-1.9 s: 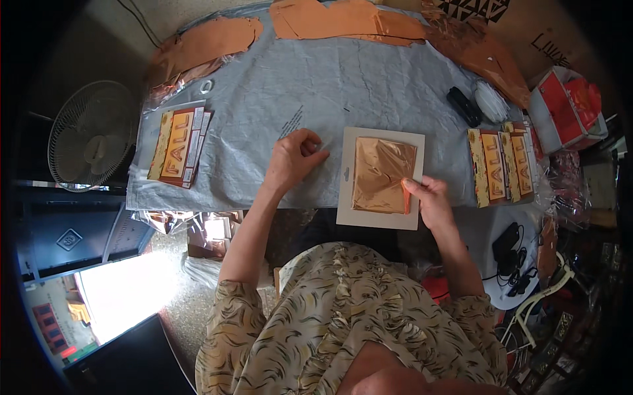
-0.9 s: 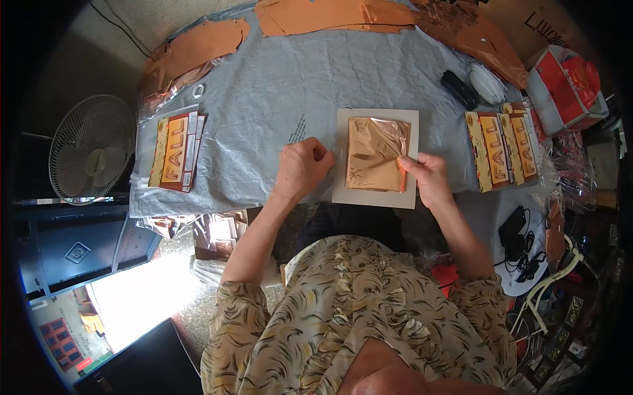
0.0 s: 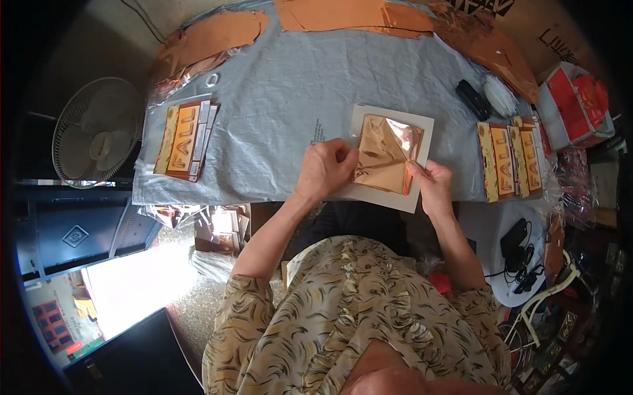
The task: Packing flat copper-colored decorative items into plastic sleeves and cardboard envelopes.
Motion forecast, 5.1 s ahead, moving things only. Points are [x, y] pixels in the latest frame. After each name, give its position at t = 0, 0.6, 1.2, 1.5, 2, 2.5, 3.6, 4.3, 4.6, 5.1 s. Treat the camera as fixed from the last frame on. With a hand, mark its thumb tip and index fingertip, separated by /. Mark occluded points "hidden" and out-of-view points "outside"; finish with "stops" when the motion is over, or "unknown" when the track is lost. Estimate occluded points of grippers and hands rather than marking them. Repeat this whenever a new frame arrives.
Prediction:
backing card with folded copper foil: [387, 157] [376, 153] [365, 148] [358, 147] [355, 147] [346, 143] [340, 139] [336, 142] [339, 139] [345, 138]
clear plastic sleeve with warning text: [315, 144] [307, 145] [303, 147] [302, 146] [306, 146] [304, 147] [321, 138] [329, 142] [333, 139] [339, 138]
left hand: [353, 151]/[346, 157] [352, 154]/[342, 159] [347, 158]/[341, 119] [351, 157]/[349, 117] [337, 148]/[337, 113] [340, 155]/[336, 115] [308, 143]/[325, 122] [325, 149]/[346, 133] [328, 143]/[350, 127] [310, 160]/[302, 110]
right hand: [408, 164]/[404, 159] [399, 156]/[395, 151] [390, 148]/[385, 146] [380, 145]/[375, 145] [376, 144]/[373, 146] [363, 141]/[359, 142] [368, 147]/[361, 140] [368, 152]/[361, 145] [371, 146]/[362, 139] [371, 135]/[365, 134]

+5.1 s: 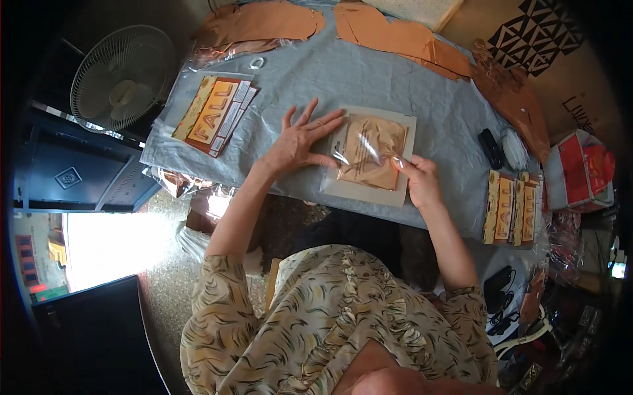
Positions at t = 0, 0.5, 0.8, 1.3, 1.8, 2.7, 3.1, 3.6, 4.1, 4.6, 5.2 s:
backing card with folded copper foil: [372, 155] [372, 159] [371, 158] [373, 158] [371, 159] [365, 158] [372, 154] [371, 158] [368, 156] [365, 147] [382, 168]
clear plastic sleeve with warning text: [367, 154] [368, 158] [366, 158] [367, 158] [367, 158] [362, 157] [369, 153] [369, 157] [366, 156] [365, 149] [382, 171]
left hand: [335, 167]/[341, 118] [332, 178]/[340, 115] stops
right hand: [397, 159]/[390, 156] [395, 160]/[389, 159] [402, 159]/[393, 158] [413, 160]/[403, 158] [408, 160]/[401, 159] [399, 147]/[393, 156] [381, 164]/[388, 132] [381, 164]/[390, 135] [408, 177]/[416, 164] [427, 149]/[436, 138] [435, 142]/[427, 136]

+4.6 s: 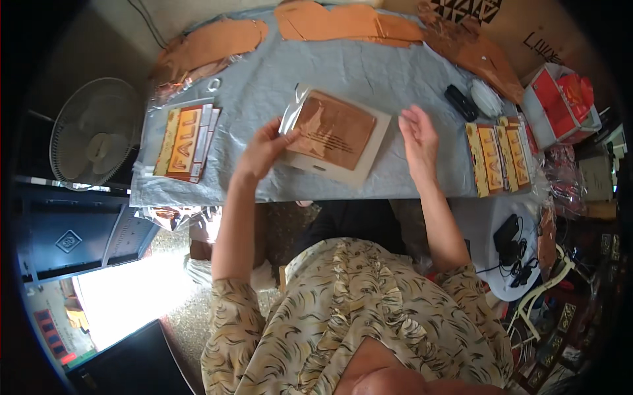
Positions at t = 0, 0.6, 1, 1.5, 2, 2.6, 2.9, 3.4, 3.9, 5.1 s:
backing card with folded copper foil: [334, 133] [354, 148] [359, 156] [354, 168] [386, 192] [380, 186] [397, 202] [399, 211] [400, 215] [347, 149]
clear plastic sleeve with warning text: [334, 135] [355, 151] [359, 158] [354, 170] [386, 192] [380, 186] [399, 202] [400, 211] [400, 215] [347, 149]
left hand: [298, 131]/[299, 126] [319, 141]/[321, 135] [314, 121]/[324, 116] [310, 125]/[329, 122] [368, 142]/[380, 136] [378, 144]/[387, 143] [406, 161]/[413, 157] [414, 173]/[423, 165] [417, 189]/[424, 181] [297, 98]/[304, 92]
right hand: [395, 119]/[402, 106] [399, 109]/[390, 106] [409, 111]/[395, 112] [403, 121]/[391, 122] [386, 144]/[389, 130] [462, 141]/[469, 133] [420, 164]/[428, 151] [428, 175]/[436, 163] [438, 172]/[441, 167] [446, 216]/[443, 215]

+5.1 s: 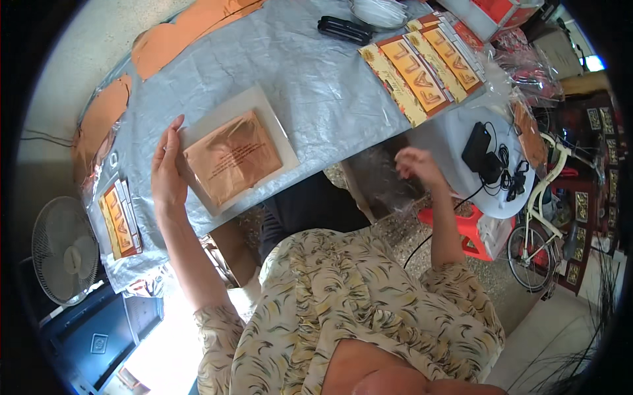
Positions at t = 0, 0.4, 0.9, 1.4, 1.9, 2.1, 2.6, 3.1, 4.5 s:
backing card with folded copper foil: [233, 155] [245, 142] [245, 142] [245, 142] [247, 143] [250, 141] [253, 135] [253, 135] [258, 144]
clear plastic sleeve with warning text: [233, 155] [245, 142] [245, 142] [245, 142] [247, 143] [250, 141] [253, 135] [253, 135] [258, 144]
left hand: [171, 131]/[180, 118] [181, 140]/[167, 127] [191, 158]/[192, 137] [217, 154]/[214, 127] [251, 169]/[224, 130] [249, 170]/[221, 133] [285, 169]/[284, 162] [294, 188]/[296, 177] [231, 150]/[230, 130]
right hand: [405, 159]/[402, 159] [402, 165]/[401, 165] [415, 149]/[406, 146] [423, 183]/[430, 182] [263, 161]/[245, 120] [267, 164]/[256, 114] [335, 162]/[329, 129] [386, 172]/[381, 174] [262, 121]/[254, 113]

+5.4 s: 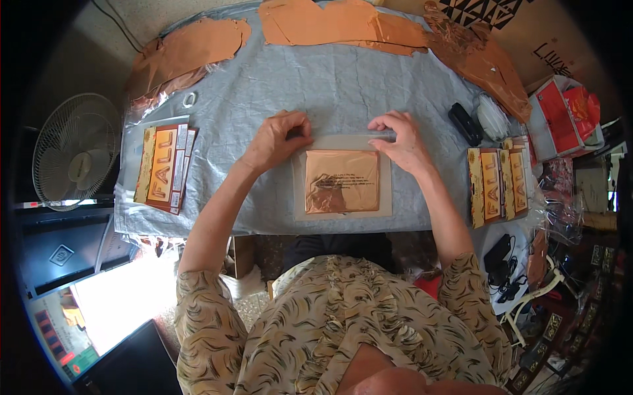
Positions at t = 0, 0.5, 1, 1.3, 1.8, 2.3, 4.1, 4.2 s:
backing card with folded copper foil: [342, 178] [344, 180] [342, 178] [344, 179] [342, 171] [357, 213] [487, 184] [484, 180]
clear plastic sleeve with warning text: [342, 178] [344, 180] [342, 178] [344, 179] [342, 171] [357, 213] [487, 184] [484, 180]
left hand: [308, 143]/[305, 136] [296, 153]/[316, 142] [296, 157]/[317, 142] [286, 159]/[308, 143] [355, 138]/[340, 127] [310, 218]/[308, 209] [421, 96]/[430, 91] [450, 97]/[457, 93]
right hand: [375, 144]/[372, 126] [382, 148]/[378, 143] [311, 174]/[326, 139] [365, 168]/[379, 139] [376, 158]/[385, 133] [406, 166]/[395, 162] [481, 212]/[477, 205] [483, 212]/[479, 206]

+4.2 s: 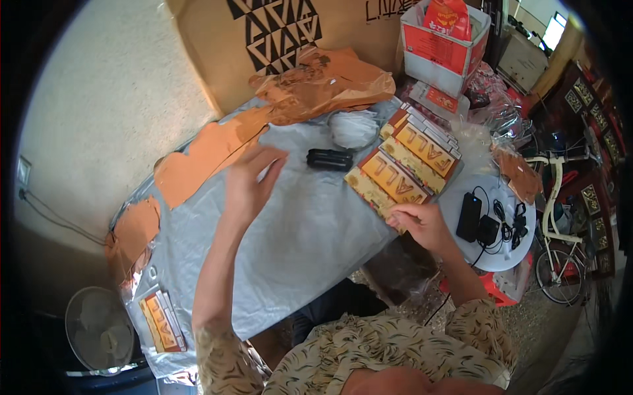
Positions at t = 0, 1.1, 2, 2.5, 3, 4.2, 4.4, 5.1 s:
copper foil letter A balloon: [318, 87] [331, 73] [214, 205] [230, 260] [246, 266] [246, 249] stops
left hand: [277, 169]/[278, 161] [353, 60]/[349, 63] [228, 250]/[233, 237] [261, 307]/[255, 297] [223, 283]/[208, 268] [142, 235]/[141, 235] [140, 235]/[137, 232] [145, 242]/[141, 238]
right hand: [397, 216]/[391, 213] [402, 116]/[397, 103] [315, 100]/[306, 88] [257, 250]/[243, 237] [273, 247]/[256, 225] [141, 230]/[137, 221] [142, 235]/[147, 228] [146, 221]/[151, 219]

